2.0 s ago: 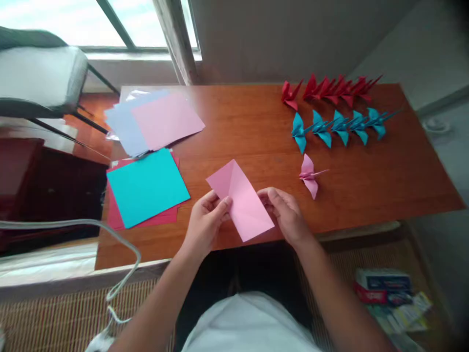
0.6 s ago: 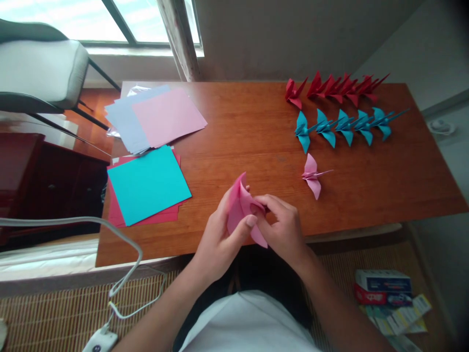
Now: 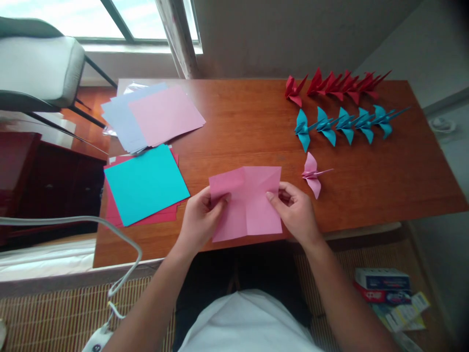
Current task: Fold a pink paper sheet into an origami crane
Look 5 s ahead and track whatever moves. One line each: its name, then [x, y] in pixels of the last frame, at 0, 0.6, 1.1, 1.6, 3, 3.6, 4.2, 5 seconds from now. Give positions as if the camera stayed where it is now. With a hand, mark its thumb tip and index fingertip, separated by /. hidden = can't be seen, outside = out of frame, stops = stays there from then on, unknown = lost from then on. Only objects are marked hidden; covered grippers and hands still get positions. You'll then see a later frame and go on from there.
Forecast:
creased pink paper sheet: [245, 202] [251, 191] [249, 200] [250, 198] [247, 193] stops
left hand: [233, 197]/[230, 198] [223, 206]/[244, 188] [222, 213]/[241, 202] [229, 211]/[237, 205] [233, 191]/[228, 185] [256, 221]/[262, 199] [270, 227]/[262, 198] [270, 226]/[261, 195]
right hand: [266, 194]/[266, 190] [272, 190]/[280, 164] [272, 190]/[266, 189] [276, 207]/[272, 198] [269, 198]/[276, 175] [269, 186]/[269, 189] [261, 184]/[255, 182] [256, 180]/[252, 185]

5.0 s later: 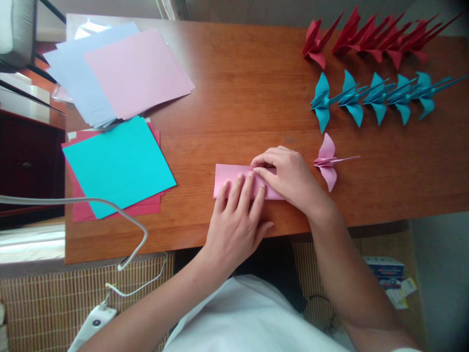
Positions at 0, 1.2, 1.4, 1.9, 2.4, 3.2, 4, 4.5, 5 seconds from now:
left hand: [270, 221]/[263, 185] [229, 176]/[224, 176] [226, 175]/[222, 175] [225, 175]/[221, 175] [225, 175]/[221, 175] stops
right hand: [257, 167]/[252, 172] [272, 175]/[275, 172] [278, 171]/[279, 171] [282, 168]/[284, 171] [283, 168]/[283, 173] [283, 169]/[285, 175] [283, 169]/[285, 174] [286, 169]/[285, 169] [286, 167]/[284, 172]

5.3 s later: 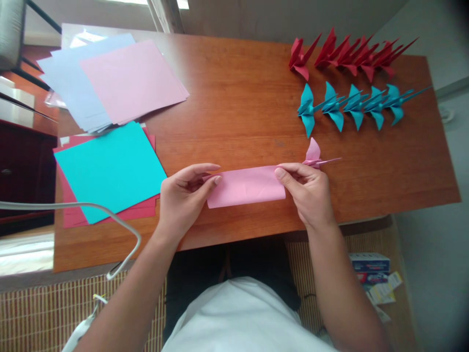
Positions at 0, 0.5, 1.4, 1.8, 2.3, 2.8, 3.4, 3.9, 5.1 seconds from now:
creased pink paper sheet: [246, 186] [237, 185] [240, 173] stops
left hand: [222, 178]/[219, 170] [214, 177]/[211, 177] [214, 162]/[215, 164] [216, 164]/[233, 161] [231, 165]/[237, 169] [240, 173]/[242, 170] [242, 182]/[246, 171] [242, 186]/[244, 170] [224, 187]/[237, 170]
right hand: [276, 171]/[275, 169] [268, 170]/[267, 169] [264, 158]/[262, 161] [265, 159]/[259, 152] [244, 158]/[244, 161] [245, 166]/[244, 162] [247, 177]/[243, 161] [247, 179]/[245, 162] [269, 183]/[256, 163]

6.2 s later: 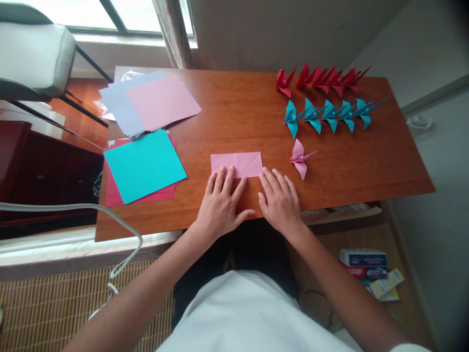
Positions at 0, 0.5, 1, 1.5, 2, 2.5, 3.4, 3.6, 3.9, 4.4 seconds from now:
creased pink paper sheet: [237, 164] [236, 166] [234, 168] [235, 113] [227, 111] [229, 115] [226, 114] [222, 120] [222, 119] [219, 120]
left hand: [254, 211]/[246, 179] [226, 208]/[214, 176] [227, 202]/[232, 202] [227, 139]/[222, 132] [224, 114]/[222, 113] [210, 109]/[214, 116] [207, 100]/[223, 109] [205, 97]/[232, 108] [202, 97]/[231, 105] [218, 114]/[225, 112]
right hand: [262, 194]/[259, 173] [262, 192]/[258, 174] [239, 167]/[238, 150] [243, 113]/[246, 116] [244, 110]/[243, 98] [249, 102]/[248, 109] [243, 105]/[236, 101] [226, 125]/[220, 113] [225, 126]/[218, 111] [224, 127]/[219, 107]

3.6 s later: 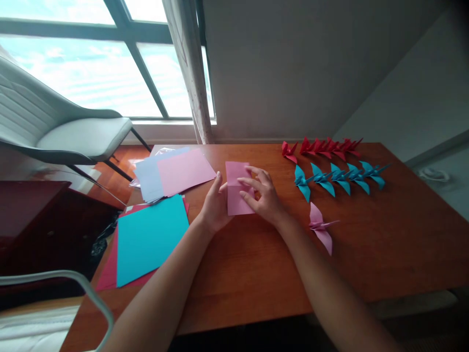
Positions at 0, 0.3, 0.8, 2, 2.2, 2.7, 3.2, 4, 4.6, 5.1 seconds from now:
creased pink paper sheet: [240, 188] [239, 187] [236, 188] [249, 195] [246, 194] [248, 186] [244, 184] [245, 186] [241, 180] [245, 167]
left hand: [225, 171]/[248, 177] [223, 170]/[248, 175] [236, 183]/[242, 180] [243, 184]/[256, 190] [246, 189]/[249, 190] [238, 183]/[239, 184] [228, 180]/[231, 182] [231, 182]/[232, 183] [230, 185]/[232, 179] [230, 180]/[226, 184]
right hand: [242, 191]/[238, 181] [241, 192]/[236, 179] [241, 194]/[237, 177] [263, 172]/[262, 172] [260, 173]/[263, 166] [263, 180]/[261, 176] [262, 178]/[263, 175] [261, 178]/[262, 169] [266, 177]/[266, 179] [261, 175]/[263, 176]

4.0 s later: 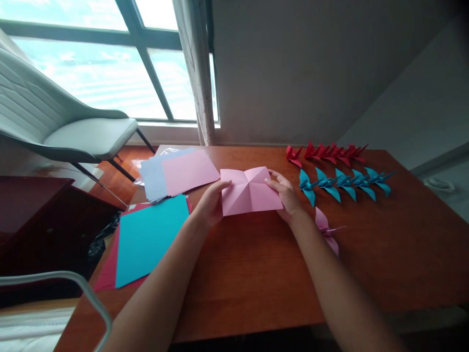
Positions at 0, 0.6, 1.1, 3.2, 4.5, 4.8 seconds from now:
creased pink paper sheet: [249, 188] [246, 182] [250, 168] hidden [256, 224] [258, 227]
left hand: [236, 183]/[236, 184] [235, 186]/[237, 180] [234, 181]/[231, 185] [228, 171]/[234, 181] [239, 211]/[243, 206] [242, 214]/[246, 203]
right hand: [266, 180]/[266, 171] [271, 179]/[271, 181] [266, 177]/[268, 178] unknown

